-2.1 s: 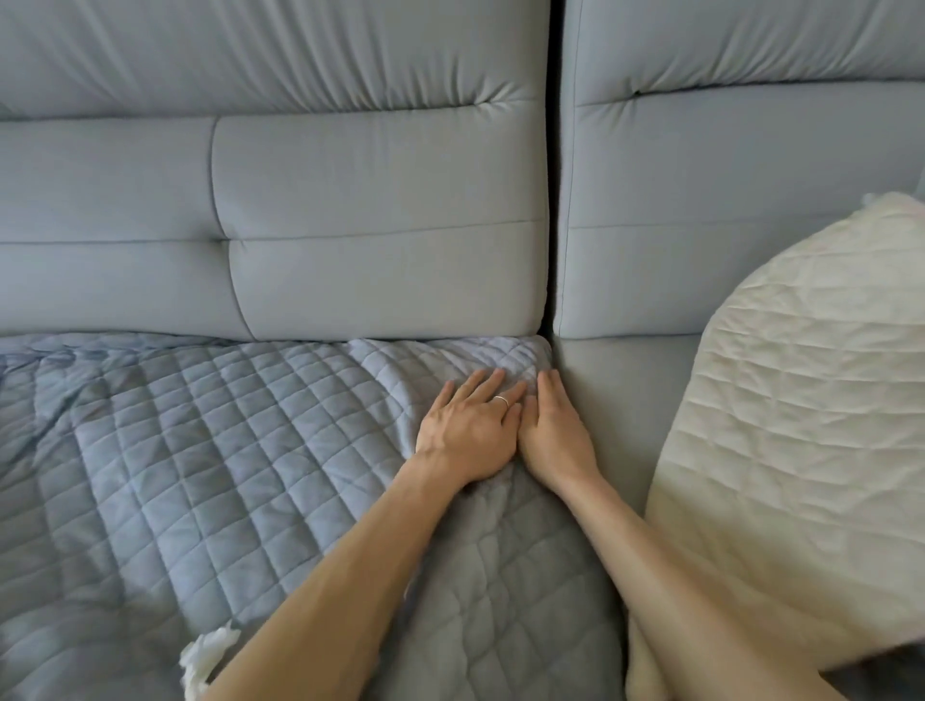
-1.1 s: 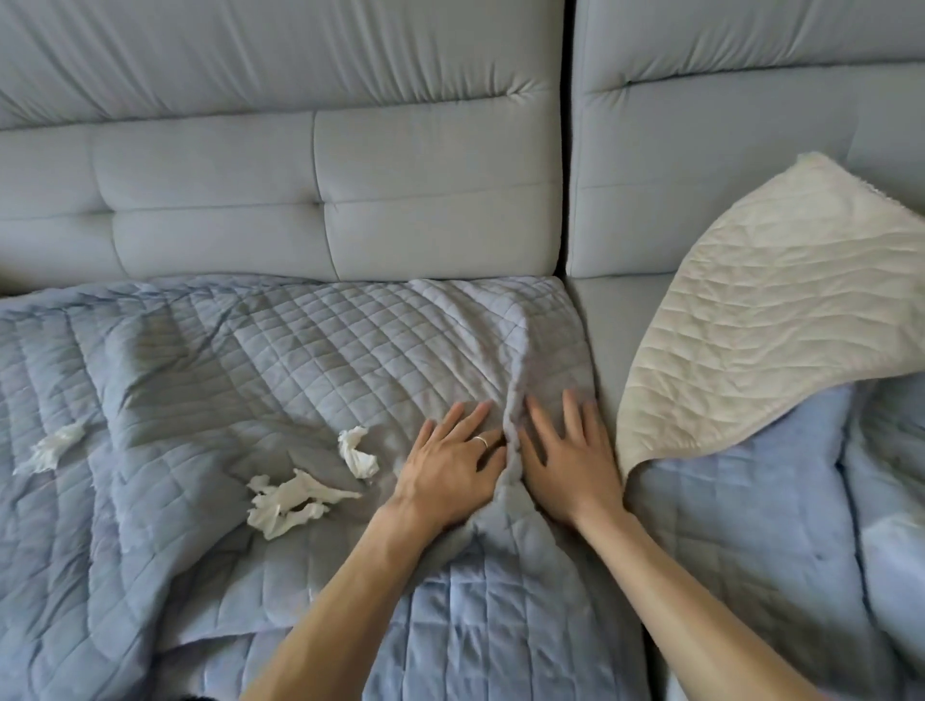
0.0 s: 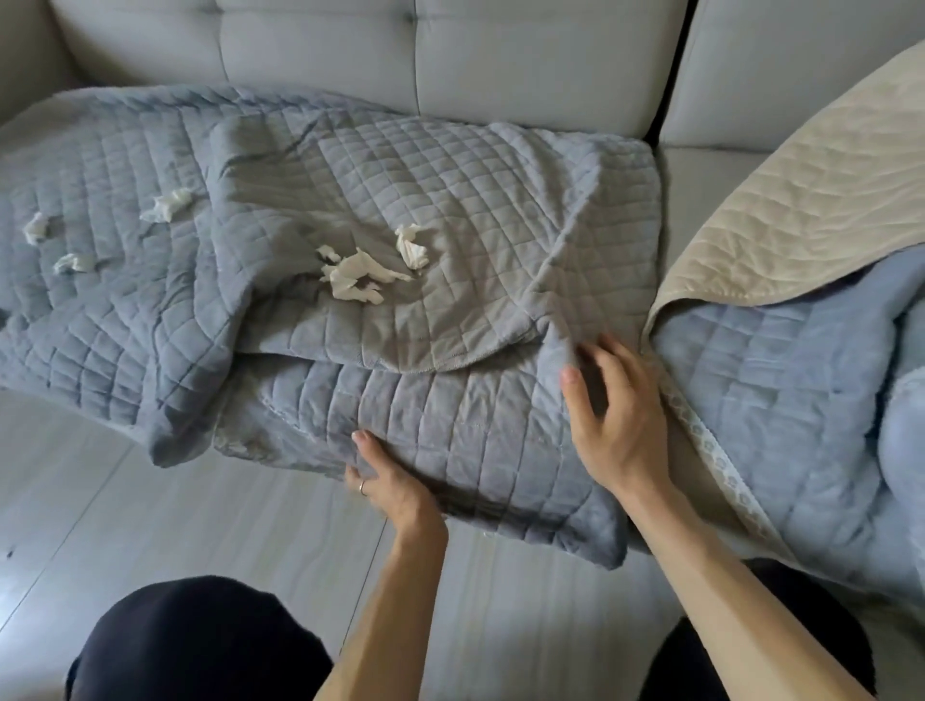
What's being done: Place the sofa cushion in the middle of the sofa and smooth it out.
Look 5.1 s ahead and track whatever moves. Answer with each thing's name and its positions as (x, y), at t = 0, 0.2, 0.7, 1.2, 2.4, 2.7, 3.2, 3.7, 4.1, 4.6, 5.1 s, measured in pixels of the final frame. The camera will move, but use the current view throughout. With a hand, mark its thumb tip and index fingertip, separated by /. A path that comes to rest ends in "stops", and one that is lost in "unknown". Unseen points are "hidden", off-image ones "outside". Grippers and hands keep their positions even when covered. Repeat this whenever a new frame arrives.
gray quilted sofa cushion cover: (296, 275) (297, 268) (302, 270) (305, 283) (302, 294) (295, 308) (280, 328) (293, 327) (290, 323) (254, 313) (294, 291)
left hand: (361, 431)/(351, 462) (357, 435)/(366, 455) (423, 493)/(444, 535) (388, 467)/(378, 472) (293, 447)/(303, 448) (319, 481)/(320, 521) (235, 451)/(244, 460) (276, 463)/(288, 486) (291, 471)/(298, 510) (463, 366)/(443, 369) (565, 325)/(556, 321)
right hand: (571, 368)/(583, 352) (566, 429)/(616, 397) (580, 513)/(613, 523) (545, 530)/(579, 546) (467, 513)/(457, 510) (390, 542)/(396, 537) (287, 533)/(307, 553) (367, 492)/(377, 497) (339, 500)/(353, 531) (453, 397)/(461, 434) (620, 324)/(632, 319)

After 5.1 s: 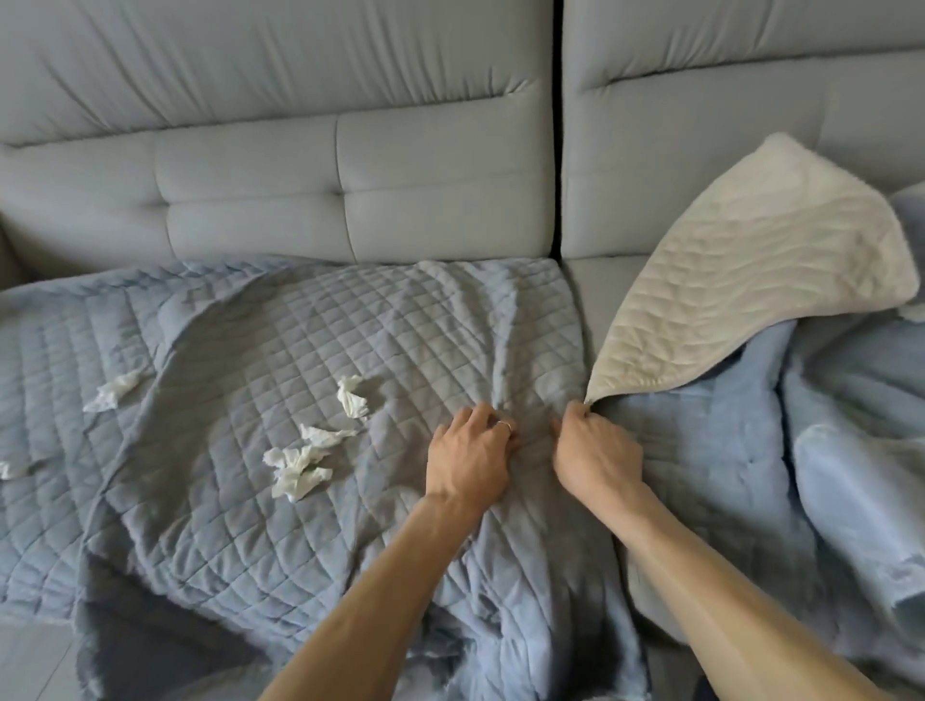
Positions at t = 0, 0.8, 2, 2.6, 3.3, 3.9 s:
gray quilted sofa cushion cover: (253, 455) (340, 388) (340, 287) (353, 275) (359, 278) (368, 271)
left hand: (516, 437)/(508, 432) (544, 352)/(539, 331) (499, 260)/(494, 261) (511, 261)/(512, 261) (524, 266)/(534, 255) (535, 276)/(542, 264)
right hand: (563, 426)/(573, 418) (574, 327)/(597, 348) (531, 256)/(543, 268) (547, 254)/(558, 265) (545, 272)/(550, 279) (550, 301)/(559, 303)

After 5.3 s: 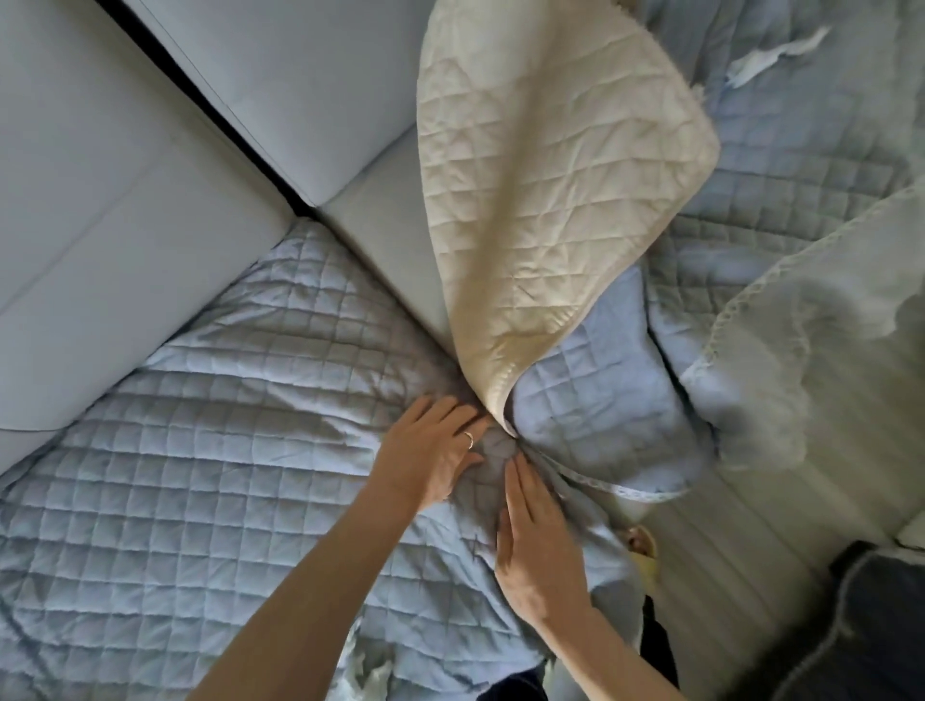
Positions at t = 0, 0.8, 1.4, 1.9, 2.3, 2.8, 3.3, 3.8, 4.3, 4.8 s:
gray quilted sofa cushion cover: (188, 528) (181, 520) (207, 503) (199, 517) (212, 537) (161, 626) (161, 626) (161, 626) (161, 626) (143, 622)
left hand: (481, 455)/(483, 422) (512, 476)/(500, 463) (544, 474)/(525, 471) (539, 481)/(530, 460) (546, 488)/(537, 456) (272, 572)/(268, 511) outside outside outside outside
right hand: (505, 514)/(516, 464) (562, 528)/(551, 529) (591, 536)/(579, 506) (584, 545)/(569, 542) (585, 510)/(579, 501) (299, 494)/(279, 437) outside outside outside outside

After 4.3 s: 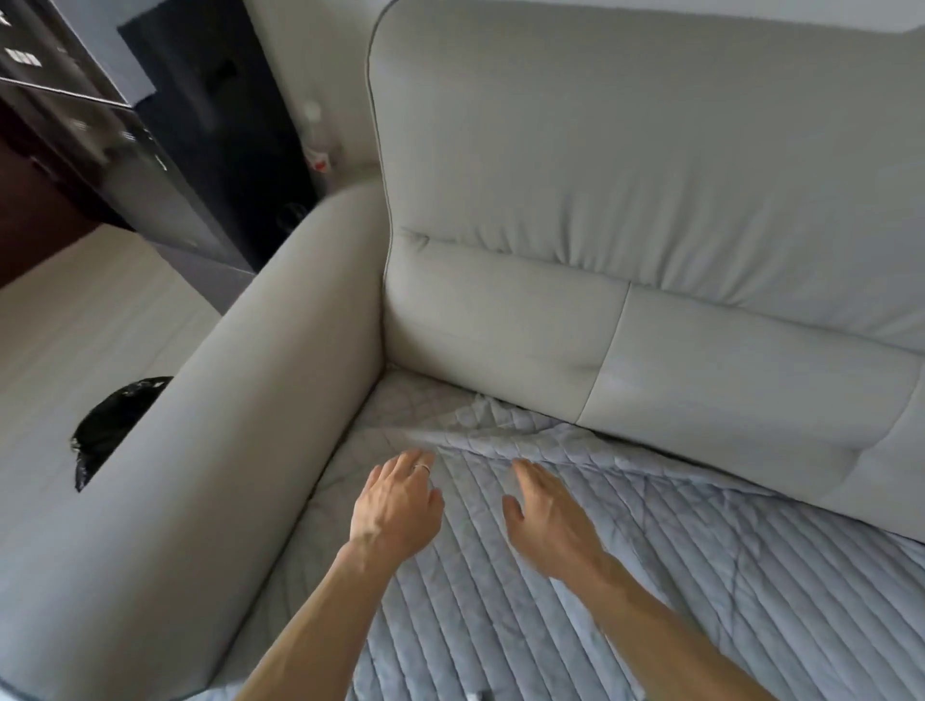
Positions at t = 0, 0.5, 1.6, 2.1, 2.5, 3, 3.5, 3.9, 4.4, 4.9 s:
gray quilted sofa cushion cover: (650, 585) (611, 586) (560, 565) (597, 584) (603, 588) (595, 600) (606, 594) (600, 594) (605, 597) (595, 586)
left hand: (436, 480)/(428, 440) (485, 426)/(487, 403) (453, 400)/(459, 380) (505, 426)/(517, 405) (517, 426)/(522, 403) (564, 452)/(574, 421) (582, 453)/(588, 424) (587, 448)/(586, 423) (585, 455)/(581, 426) (572, 445)/(557, 410)
right hand: (510, 493)/(515, 459) (503, 436)/(514, 419) (479, 407)/(489, 392) (522, 439)/(535, 417) (534, 430)/(536, 407) (588, 462)/(599, 434) (602, 468)/(606, 437) (601, 449)/(599, 424) (596, 459)/(603, 435) (621, 462)/(634, 441)

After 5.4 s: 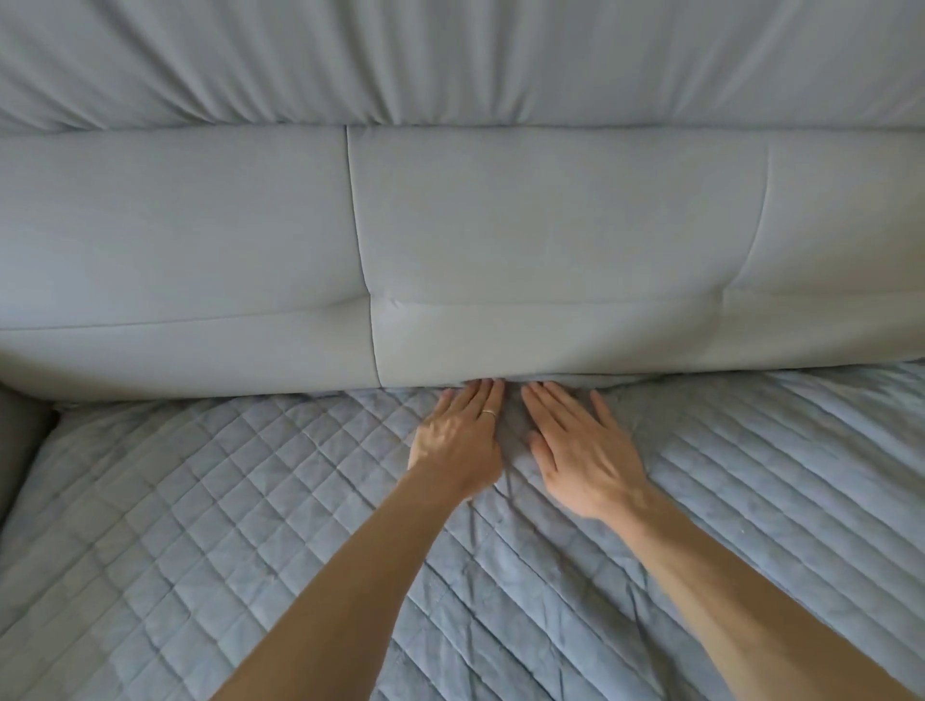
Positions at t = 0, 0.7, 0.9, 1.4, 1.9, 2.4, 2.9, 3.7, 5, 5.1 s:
gray quilted sofa cushion cover: (535, 556) (525, 563) (527, 560) (528, 567) (523, 565) (512, 555) (514, 544) (515, 559) (502, 567) (517, 565)
left hand: (491, 424)/(495, 368) (536, 432)/(546, 373) (548, 426)/(554, 367) (585, 401)/(562, 380) (589, 414)/(580, 367) (560, 427)/(537, 370) (517, 423)/(479, 374) (455, 427)/(427, 380) (372, 417)/(352, 379) (400, 423)/(389, 379)
right hand: (536, 431)/(532, 385) (581, 424)/(561, 377) (588, 422)/(575, 375) (586, 411)/(568, 377) (617, 404)/(600, 371) (616, 403)/(606, 371) (560, 421)/(553, 378) (479, 435)/(472, 391) (391, 420)/(388, 384) (450, 426)/(447, 386)

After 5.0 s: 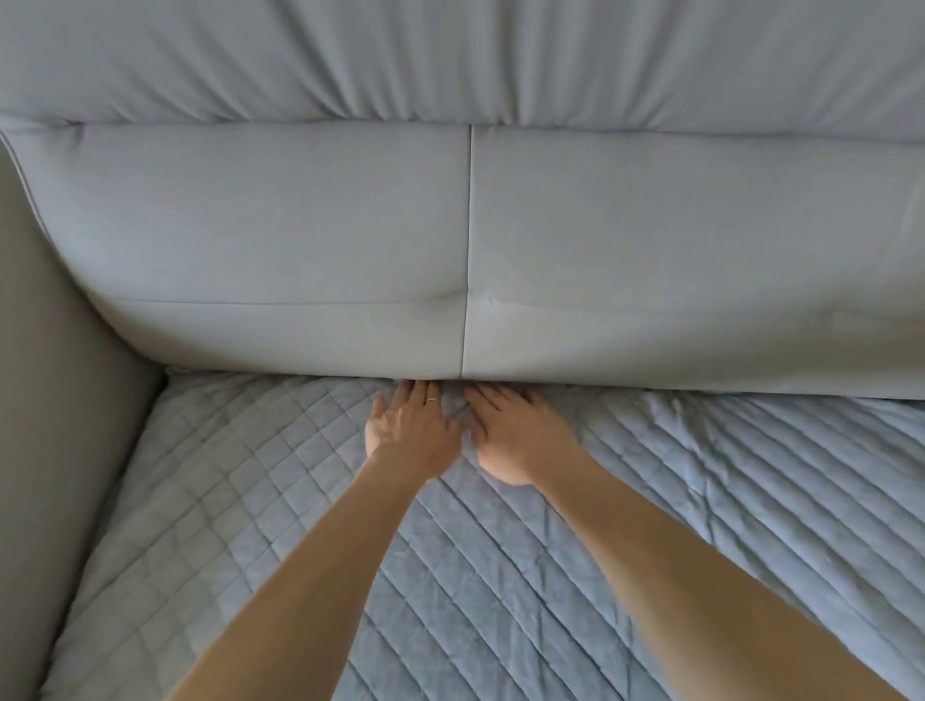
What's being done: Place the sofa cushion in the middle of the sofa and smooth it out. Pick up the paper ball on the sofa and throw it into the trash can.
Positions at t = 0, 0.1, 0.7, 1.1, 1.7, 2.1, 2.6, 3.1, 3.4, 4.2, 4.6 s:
gray quilted sofa cushion cover: (549, 564) (566, 563) (587, 548) (583, 547) (588, 604) (575, 576) (575, 576) (575, 576) (546, 524) (594, 610) (621, 567)
left hand: (454, 409)/(433, 369) (483, 419)/(472, 373) (724, 427)/(705, 383) (733, 431)/(719, 380) (813, 547)/(776, 480) outside/(571, 629) outside (60, 581)/(73, 515) (146, 483)/(132, 442) outside/(139, 622) outside
right hand: (473, 414)/(468, 377) (532, 427)/(528, 386) (740, 413)/(717, 378) (771, 422)/(746, 385) (850, 557)/(867, 490) outside/(671, 614) outside (96, 562)/(119, 489) (147, 443)/(159, 393) outside/(216, 618) outside

